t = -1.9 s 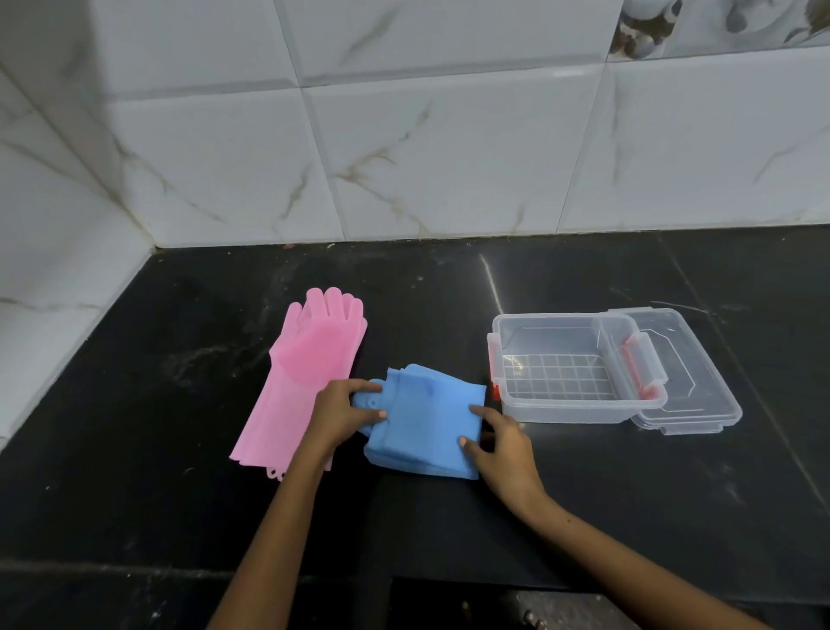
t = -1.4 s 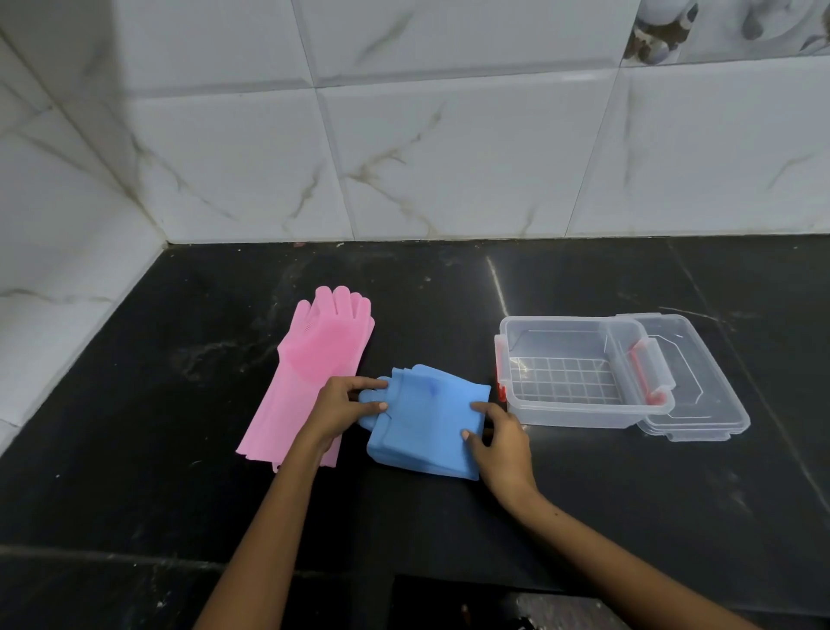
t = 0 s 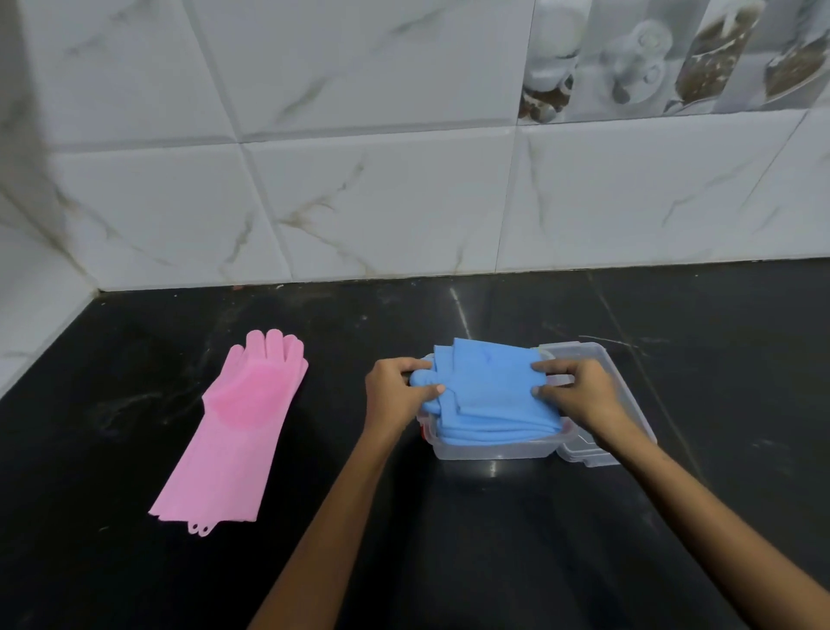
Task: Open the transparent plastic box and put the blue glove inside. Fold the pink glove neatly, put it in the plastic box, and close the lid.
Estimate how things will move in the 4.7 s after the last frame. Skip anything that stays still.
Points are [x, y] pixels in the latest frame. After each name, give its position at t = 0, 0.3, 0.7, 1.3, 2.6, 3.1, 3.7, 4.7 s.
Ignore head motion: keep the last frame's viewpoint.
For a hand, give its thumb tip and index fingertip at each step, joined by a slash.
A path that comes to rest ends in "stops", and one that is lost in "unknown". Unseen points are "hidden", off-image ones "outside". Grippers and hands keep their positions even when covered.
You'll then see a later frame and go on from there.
folded blue rubber gloves: [493, 392] [503, 393] [501, 391] [500, 393] [500, 412] [497, 407] [518, 401] [518, 401]
pink rubber glove: [237, 429] [237, 429] [237, 429] [237, 429] [237, 429] [237, 429] [256, 419] [325, 445]
left hand: [443, 388]/[429, 363] [454, 388]/[442, 362] [457, 393]/[449, 368] [457, 382]/[455, 368] [477, 425]/[488, 377] [474, 396]/[488, 373] [303, 459]/[288, 439] [261, 444]/[261, 458]
right hand: [534, 390]/[534, 367] [548, 387]/[546, 362] [553, 393]/[545, 367] [505, 414]/[490, 377] [535, 408]/[518, 397] [525, 398]/[509, 385] [318, 439]/[308, 422] [297, 448]/[294, 412]

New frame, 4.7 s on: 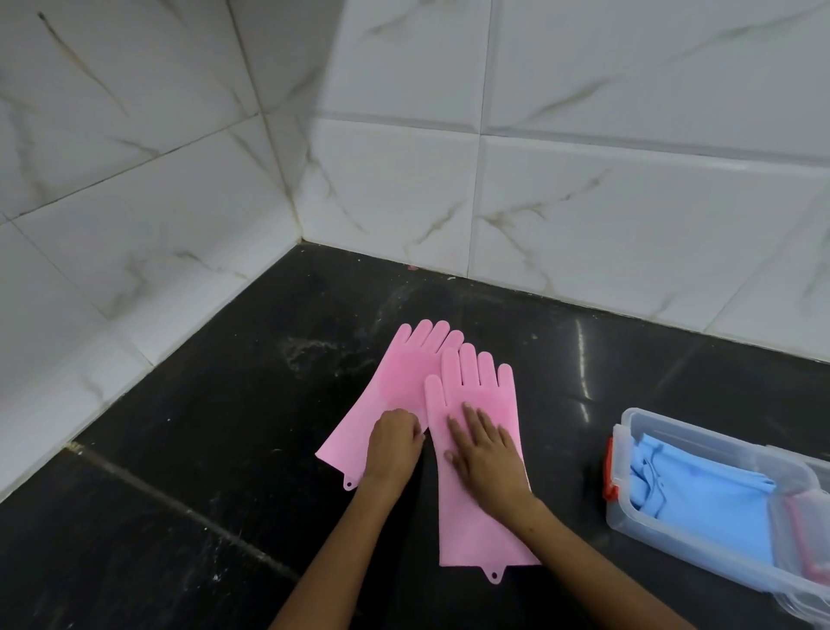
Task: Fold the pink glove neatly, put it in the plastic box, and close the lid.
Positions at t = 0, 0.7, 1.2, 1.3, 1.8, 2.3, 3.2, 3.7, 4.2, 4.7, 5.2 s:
pink rubber glove: [477, 457] [501, 442] [508, 447] [508, 447] [508, 447] [503, 455] [514, 453] [404, 466] [405, 464] [433, 460] [411, 451]
pink rubber glove: [392, 400] [404, 437] [405, 466] [399, 465] [407, 464] stops
left hand: [418, 430]/[415, 444] [388, 411]/[390, 404] [375, 431]/[371, 418] [421, 423]/[418, 394] [439, 428]/[431, 393] [445, 415]/[441, 393] [523, 402]/[523, 399] [367, 434]/[366, 431] [377, 429]/[370, 422] [400, 421]/[399, 414] [378, 422]/[367, 409]
right hand: [448, 448]/[450, 410] [463, 437]/[468, 399] [475, 434]/[478, 401] [472, 428]/[475, 395] [479, 451]/[482, 412] [506, 447]/[524, 419] [539, 462]/[526, 446] [432, 460]/[432, 444] [440, 434]/[454, 417] [469, 418]/[474, 400] [446, 416]/[447, 387]

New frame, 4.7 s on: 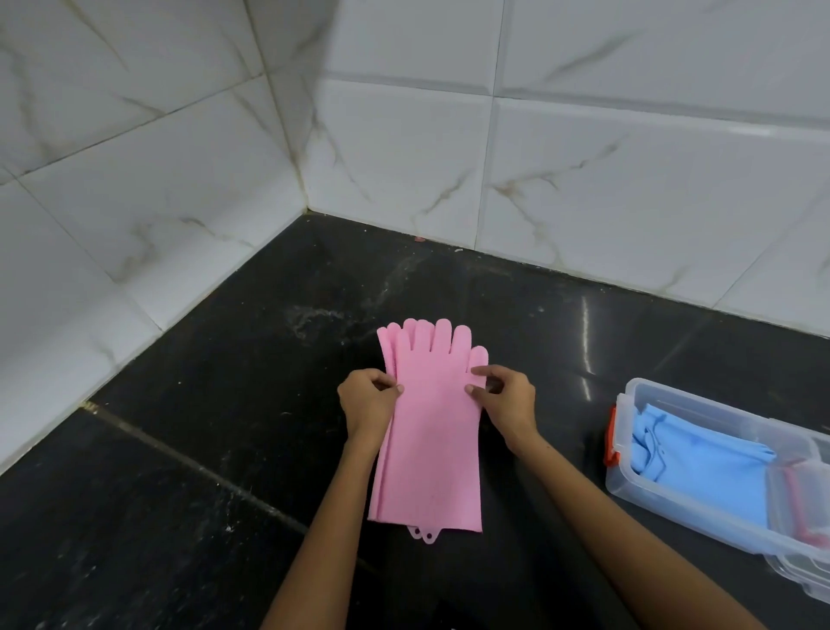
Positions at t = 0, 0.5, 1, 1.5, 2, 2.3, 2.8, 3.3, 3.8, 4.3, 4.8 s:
pink rubber glove: [433, 426] [412, 417] [405, 418] [406, 418] [407, 418] [427, 433] [423, 431] [425, 427] [426, 422] [441, 398] [445, 410]
left hand: [401, 388]/[400, 382] [380, 389]/[369, 377] [365, 392]/[361, 381] [370, 424]/[366, 410] [374, 426]/[366, 413] [390, 437]/[382, 432] [386, 432]/[401, 422] [383, 442]/[396, 420] [389, 431]/[400, 424] [407, 420]/[407, 414] [403, 428]/[408, 443]
right hand: [469, 387]/[474, 369] [447, 384]/[448, 356] [438, 394]/[445, 367] [447, 441]/[455, 428] [437, 424]/[450, 414] [466, 441]/[476, 435] [481, 428]/[453, 417] [472, 436]/[461, 429] [474, 423]/[466, 427] [487, 423]/[486, 438] [485, 435]/[493, 416]

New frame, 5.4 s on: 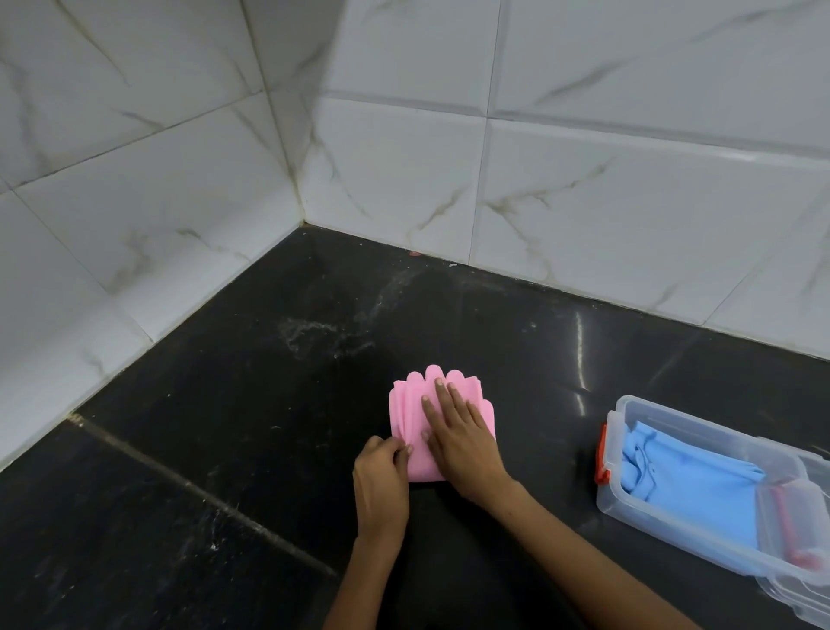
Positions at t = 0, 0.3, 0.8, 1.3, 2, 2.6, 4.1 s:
pink rubber glove: [438, 427] [442, 424] [439, 422] [460, 414] [463, 421] [462, 421] [520, 415]
left hand: [406, 446]/[410, 452] [428, 426]/[433, 398] [408, 416]/[420, 385] [434, 431]/[425, 413] [452, 418]/[450, 381] [428, 436]/[426, 397] [474, 424]/[463, 369]
right hand: [428, 427]/[427, 388] [434, 438]/[435, 414] [453, 445]/[460, 403] [502, 449]/[492, 434] [482, 425]/[485, 390] [501, 426]/[507, 399] [563, 424]/[570, 384]

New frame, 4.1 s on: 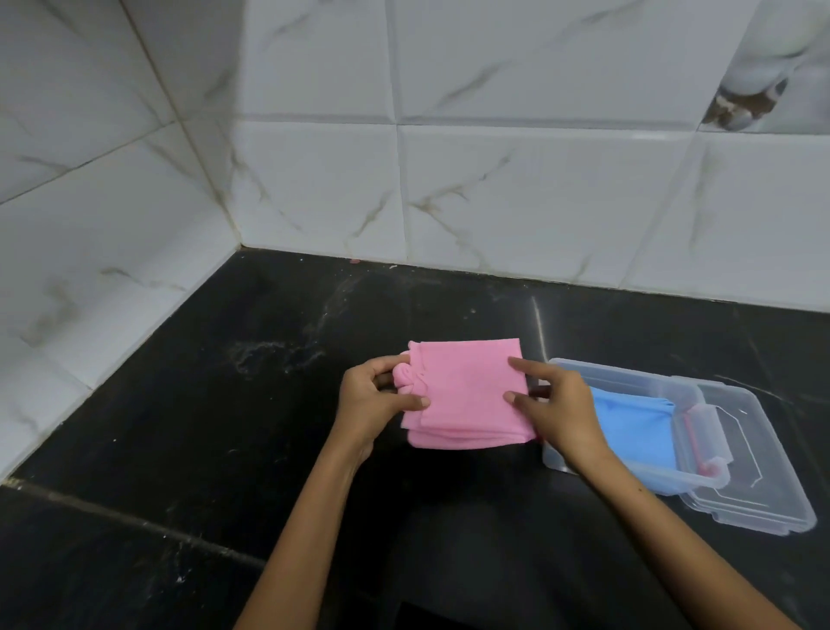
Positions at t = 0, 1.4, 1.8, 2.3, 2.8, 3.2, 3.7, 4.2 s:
pink rubber glove: [467, 392] [607, 425] [594, 421] [573, 405] [590, 404] [596, 411] [580, 405] [580, 405]
transparent plastic box with red latches: [633, 429] [633, 429] [633, 429] [603, 409] [634, 420] [634, 420] [634, 420] [607, 418]
transparent plastic lid: [744, 456] [744, 456] [744, 456] [731, 457] [721, 455] [711, 419] [606, 393] [588, 404]
left hand: [426, 407]/[412, 358] [611, 444]/[628, 399] [592, 442]/[614, 402] [573, 406]/[598, 389] [618, 413]/[626, 394] [593, 414]/[601, 389] [515, 375]/[523, 350] [540, 407]/[515, 365]
right hand: [507, 395]/[510, 358] [647, 453]/[632, 401] [644, 451]/[614, 406] [693, 398]/[691, 379] [671, 445]/[749, 432] [702, 402]/[743, 401] [639, 440]/[610, 368] [616, 456]/[566, 374]

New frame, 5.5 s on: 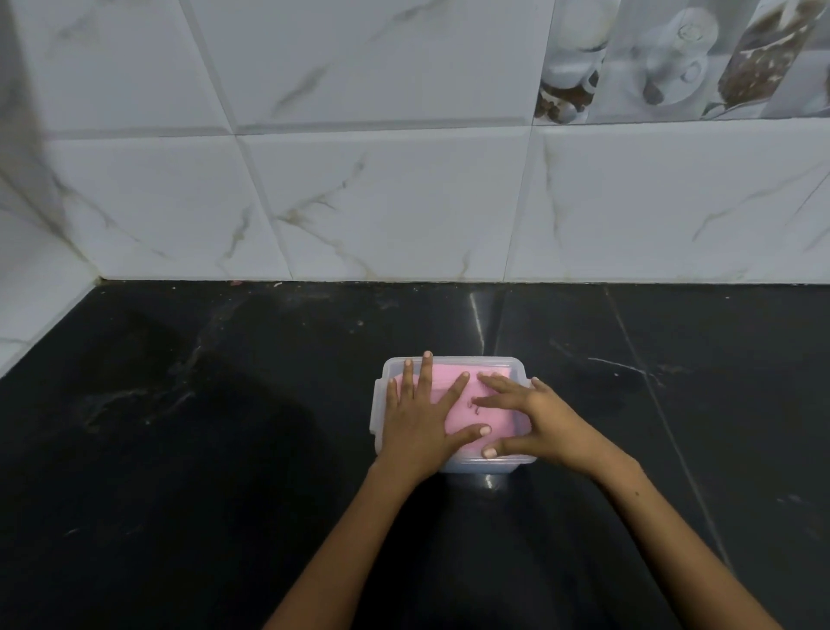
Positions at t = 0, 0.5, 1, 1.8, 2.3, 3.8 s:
left hand: [484, 424]/[463, 367] [501, 438]/[474, 375] [509, 441]/[487, 381] [428, 364]/[424, 333] [383, 394]/[377, 398] [414, 421]/[408, 377]
right hand: [478, 453]/[466, 397] [530, 422]/[537, 422] [532, 425]/[554, 395] [442, 420]/[443, 374] [440, 423]/[440, 376] [510, 428]/[528, 385]

